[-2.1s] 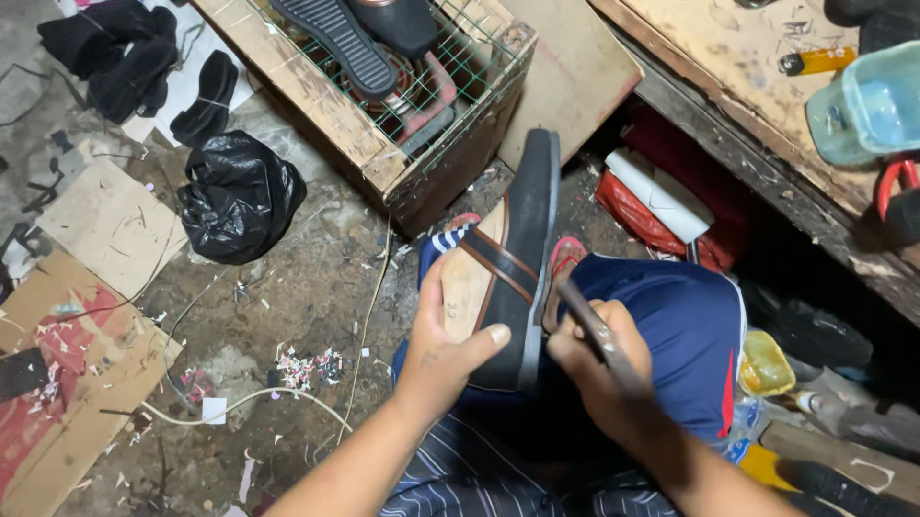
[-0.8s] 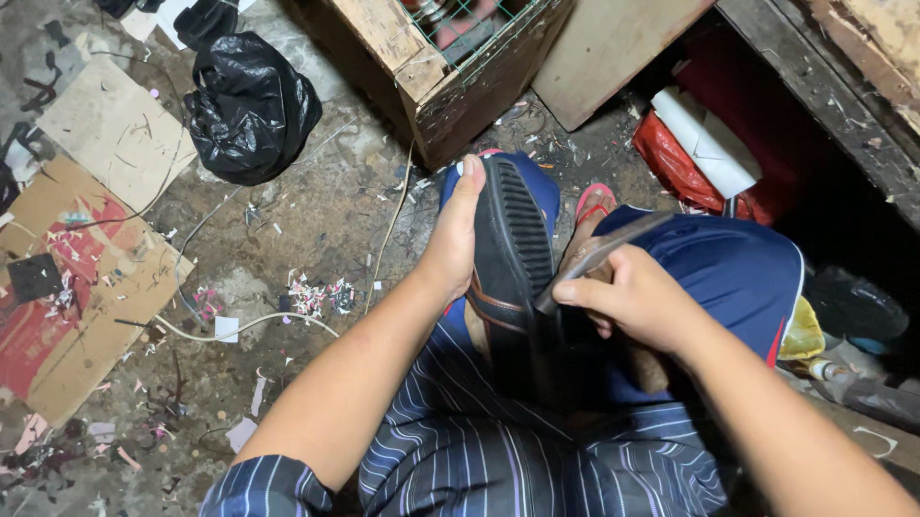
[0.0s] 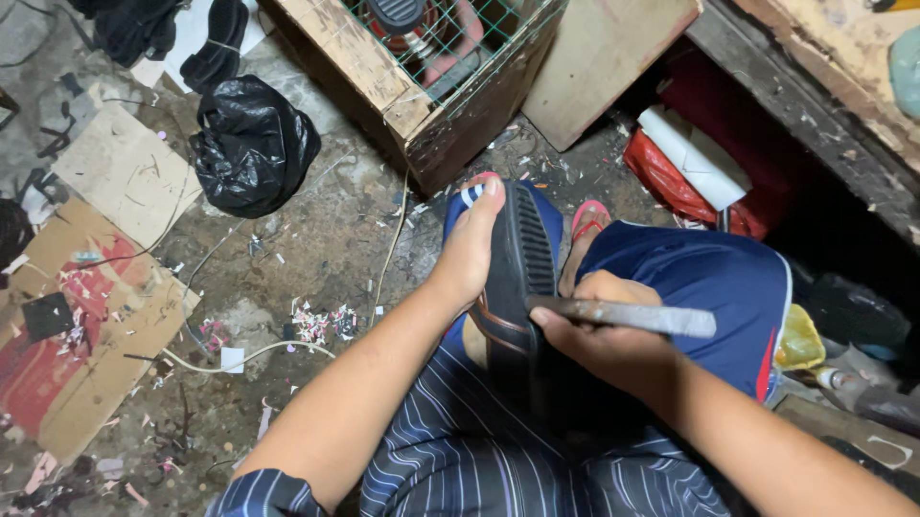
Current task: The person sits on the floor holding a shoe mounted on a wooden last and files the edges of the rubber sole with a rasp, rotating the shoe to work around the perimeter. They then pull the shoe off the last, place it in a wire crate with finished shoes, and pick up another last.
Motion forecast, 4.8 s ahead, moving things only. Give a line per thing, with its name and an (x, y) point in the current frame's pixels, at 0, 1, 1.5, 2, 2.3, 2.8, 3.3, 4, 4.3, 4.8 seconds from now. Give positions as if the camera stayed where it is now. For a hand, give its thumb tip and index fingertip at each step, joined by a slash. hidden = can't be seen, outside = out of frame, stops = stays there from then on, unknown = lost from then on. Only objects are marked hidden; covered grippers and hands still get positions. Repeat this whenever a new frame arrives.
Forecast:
black strapped shoe on wooden last: (516, 302) (525, 303) (524, 286) (568, 221) (594, 231) (574, 284) (477, 293) (491, 239) (491, 240) (485, 231)
metal cobbler's hammer with wooden handle: (618, 314) (636, 227) (630, 196) (710, 214) (730, 315) (736, 334) (525, 378) (646, 349) (614, 326) (617, 317)
left hand: (492, 185)/(528, 213) (512, 181)/(533, 203) (502, 171)/(537, 210) (600, 297)/(571, 164) (600, 276)/(608, 143) (605, 338)/(585, 217) (448, 271)/(490, 287) (506, 262)/(480, 233) (488, 257)/(484, 216) (503, 258)/(479, 212)
right hand: (546, 323)/(583, 326) (578, 222)/(594, 232) (564, 199)/(575, 213) (685, 226)/(669, 235) (671, 269)/(687, 279) (626, 329)/(659, 322) (498, 422)/(532, 380) (546, 355)/(582, 366) (544, 334)/(574, 342) (544, 314)/(563, 314)

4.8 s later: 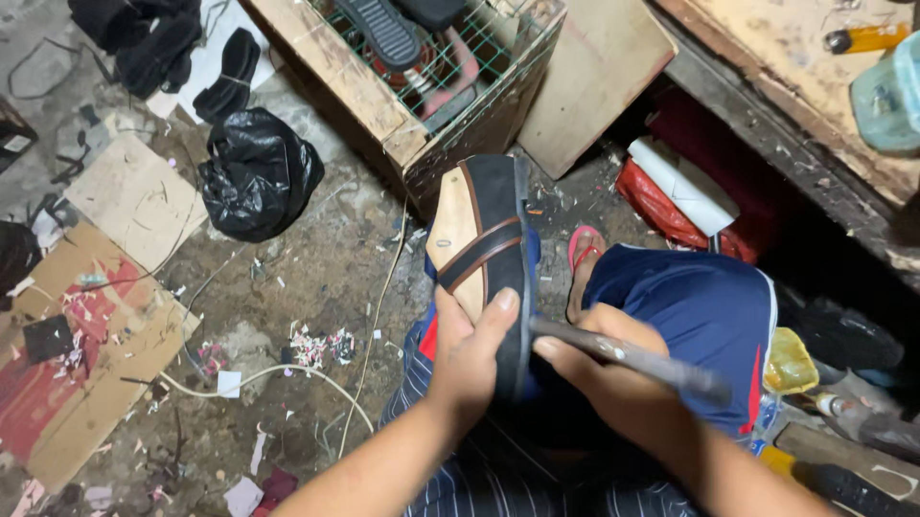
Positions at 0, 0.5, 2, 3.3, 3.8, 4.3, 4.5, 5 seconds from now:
black strapped shoe on wooden last: (489, 269) (591, 290) (570, 288) (592, 273) (593, 270) (595, 270) (590, 274) (583, 280)
metal cobbler's hammer with wooden handle: (621, 353) (716, 402) (666, 225) (628, 330) (906, 410) (615, 296) outside (674, 316)
left hand: (506, 296)/(482, 250) (535, 211)/(531, 172) (536, 215)/(511, 198) (529, 263)/(515, 233) (527, 255)/(515, 228) (529, 257)/(512, 226) (525, 258)/(509, 231) (520, 253)/(506, 224)
right hand: (548, 351)/(567, 350) (667, 388)/(703, 340) (606, 265)/(618, 257) (645, 392)/(660, 361) (739, 445)/(720, 377) (623, 365)/(650, 352) (729, 409)/(706, 394) (664, 383)/(669, 382)

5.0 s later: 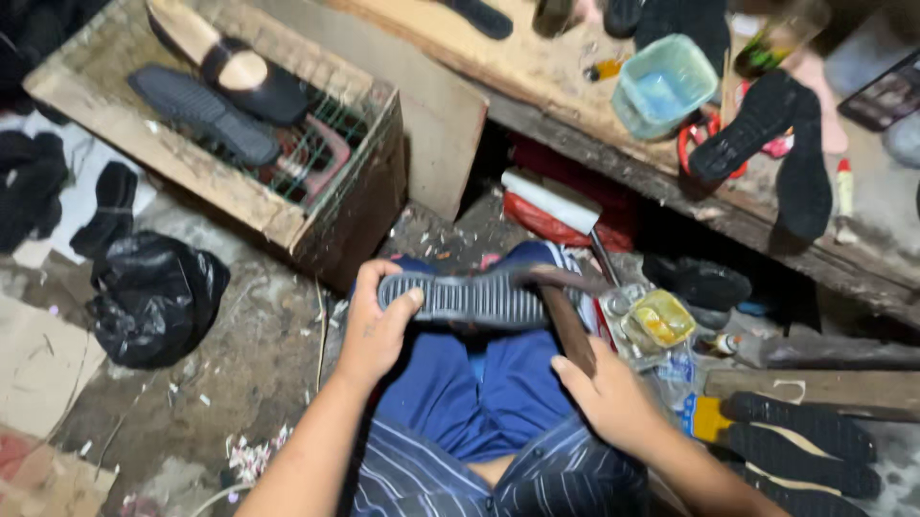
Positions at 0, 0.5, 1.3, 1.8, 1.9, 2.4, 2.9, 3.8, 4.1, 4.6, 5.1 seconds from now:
black strapped shoe on wooden last: (477, 302) (478, 299) (478, 292) (480, 290) (483, 289) (483, 298) (426, 359) (420, 358) (423, 347) (440, 358) (445, 354)
metal cobbler's hammer with wooden handle: (563, 309) (627, 281) (820, 354) (505, 318) (608, 286) (669, 310) (519, 292) (529, 337) (516, 307) (539, 324) (526, 313)
left hand: (416, 294)/(399, 274) (410, 292)/(393, 272) (414, 279)/(401, 262) (416, 280)/(407, 261) (415, 279)/(406, 258) (428, 338)/(418, 274) (423, 275)/(429, 274) (410, 262)/(415, 289) (414, 256)/(418, 281) (436, 272)/(450, 284) (444, 269)/(453, 277)
right hand: (574, 368)/(579, 366) (640, 375)/(640, 377) (666, 414)/(651, 401) (541, 380)/(556, 372) (551, 383)/(570, 366) (610, 359)/(603, 336) (490, 321)/(501, 331) (483, 353)/(495, 352) (472, 329)/(484, 327) (487, 336)/(516, 328) (475, 334)/(502, 318)

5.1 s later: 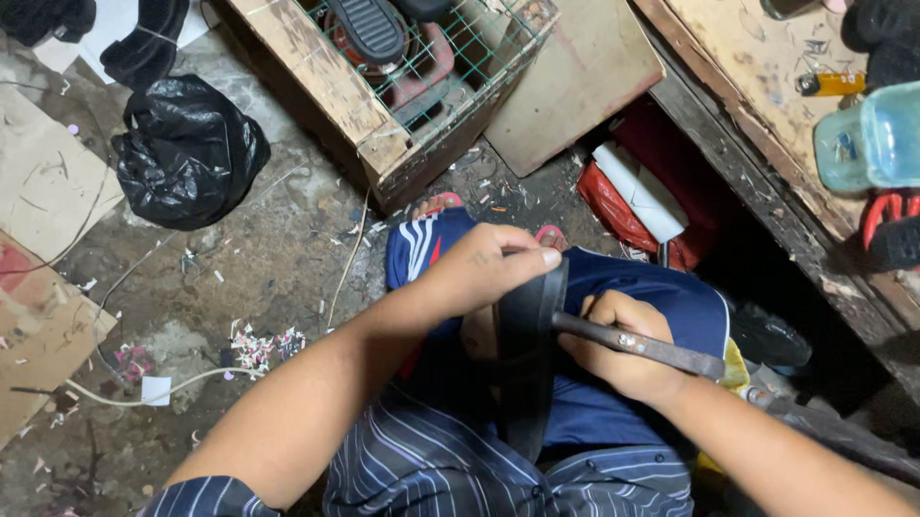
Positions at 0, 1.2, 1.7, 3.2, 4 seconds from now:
black strapped shoe on wooden last: (520, 349) (520, 338) (525, 330) (541, 374) (581, 272)
metal cobbler's hammer with wooden handle: (632, 343) (647, 307) (646, 274) (681, 444) (636, 417)
left hand: (554, 260)/(552, 267) (544, 231)/(540, 268) (550, 237)/(538, 272) (533, 324)/(549, 339) (560, 286)/(552, 237)
right hand: (562, 341)/(603, 338) (578, 302)/(617, 301) (580, 285)/(614, 274) (599, 440)/(634, 446) (563, 395)/(602, 403)

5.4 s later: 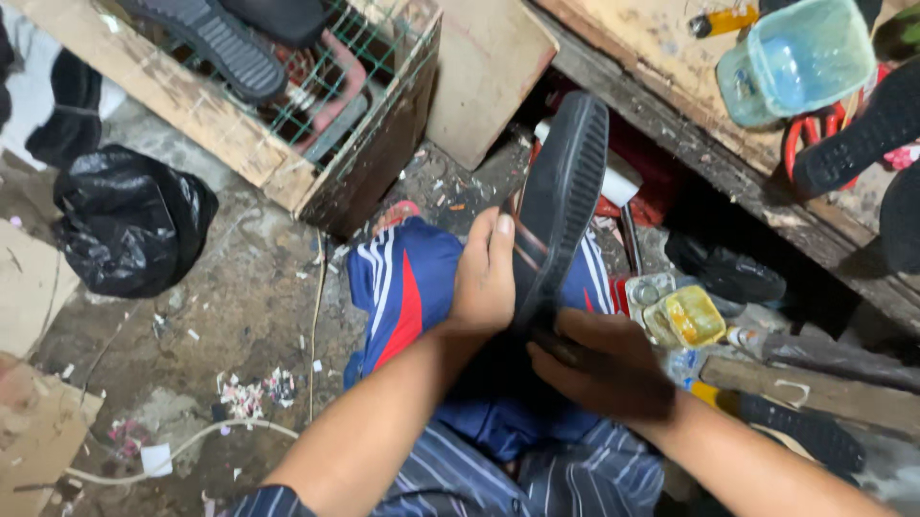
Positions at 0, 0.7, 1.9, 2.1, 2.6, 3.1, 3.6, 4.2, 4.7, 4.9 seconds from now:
black strapped shoe on wooden last: (555, 213) (565, 223) (551, 233) (572, 232) (455, 238) (411, 338) (398, 333) (435, 353) (435, 332) (436, 340)
metal cobbler's hammer with wooden handle: (572, 353) (627, 350) (609, 356) (597, 370) (553, 357) (539, 301) (491, 300) (553, 358) (511, 311) (534, 345)
left hand: (507, 212)/(521, 200) (515, 217)/(520, 196) (507, 229)/(516, 222) (517, 230)/(536, 219) (405, 296)/(421, 253) (357, 222)/(373, 217) (342, 220)/(372, 219) (385, 245)/(422, 268) (409, 225)/(439, 253) (403, 233)/(437, 260)
right hand: (537, 355)/(568, 354) (545, 347)/(558, 354) (559, 339)/(587, 350) (544, 337)/(576, 342) (506, 382)/(546, 327) (510, 326)/(508, 337) (463, 340)/(465, 330) (497, 385)/(514, 375) (470, 359)/(480, 343) (469, 358)/(492, 346)

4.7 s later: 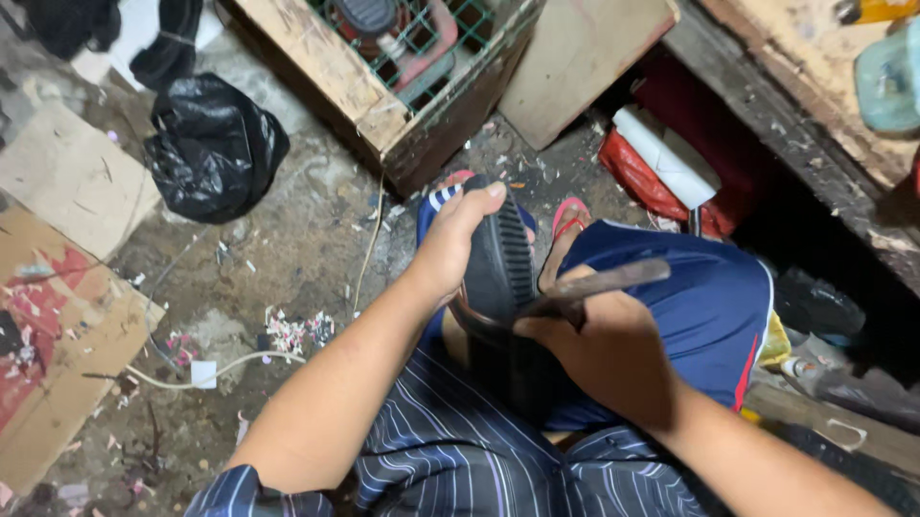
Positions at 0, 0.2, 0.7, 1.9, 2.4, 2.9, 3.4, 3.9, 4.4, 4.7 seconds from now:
black strapped shoe on wooden last: (503, 299) (502, 307) (507, 311) (509, 308) (520, 325) (511, 328) (517, 307) (537, 299) (593, 312) (602, 343)
metal cobbler's hammer with wooden handle: (586, 290) (604, 329) (643, 321) (605, 215) (664, 235) (637, 272) (618, 224) (634, 216) (772, 388) (763, 342)
left hand: (496, 187)/(519, 221) (488, 195)/(516, 228) (522, 210)/(527, 214) (495, 180)/(512, 205) (508, 157)/(536, 222) (522, 190)/(541, 222) (510, 175)/(526, 213) (577, 283)/(540, 214) (615, 340)/(627, 251) (616, 358)/(657, 281)
right hand: (536, 331)/(548, 316) (533, 330)/(558, 322) (563, 326)/(572, 319) (531, 231)/(555, 225) (607, 252)/(613, 254) (576, 286)/(592, 284) (552, 244)/(563, 244) (583, 239)/(583, 245) (635, 360)/(693, 368) (648, 346)/(695, 334)

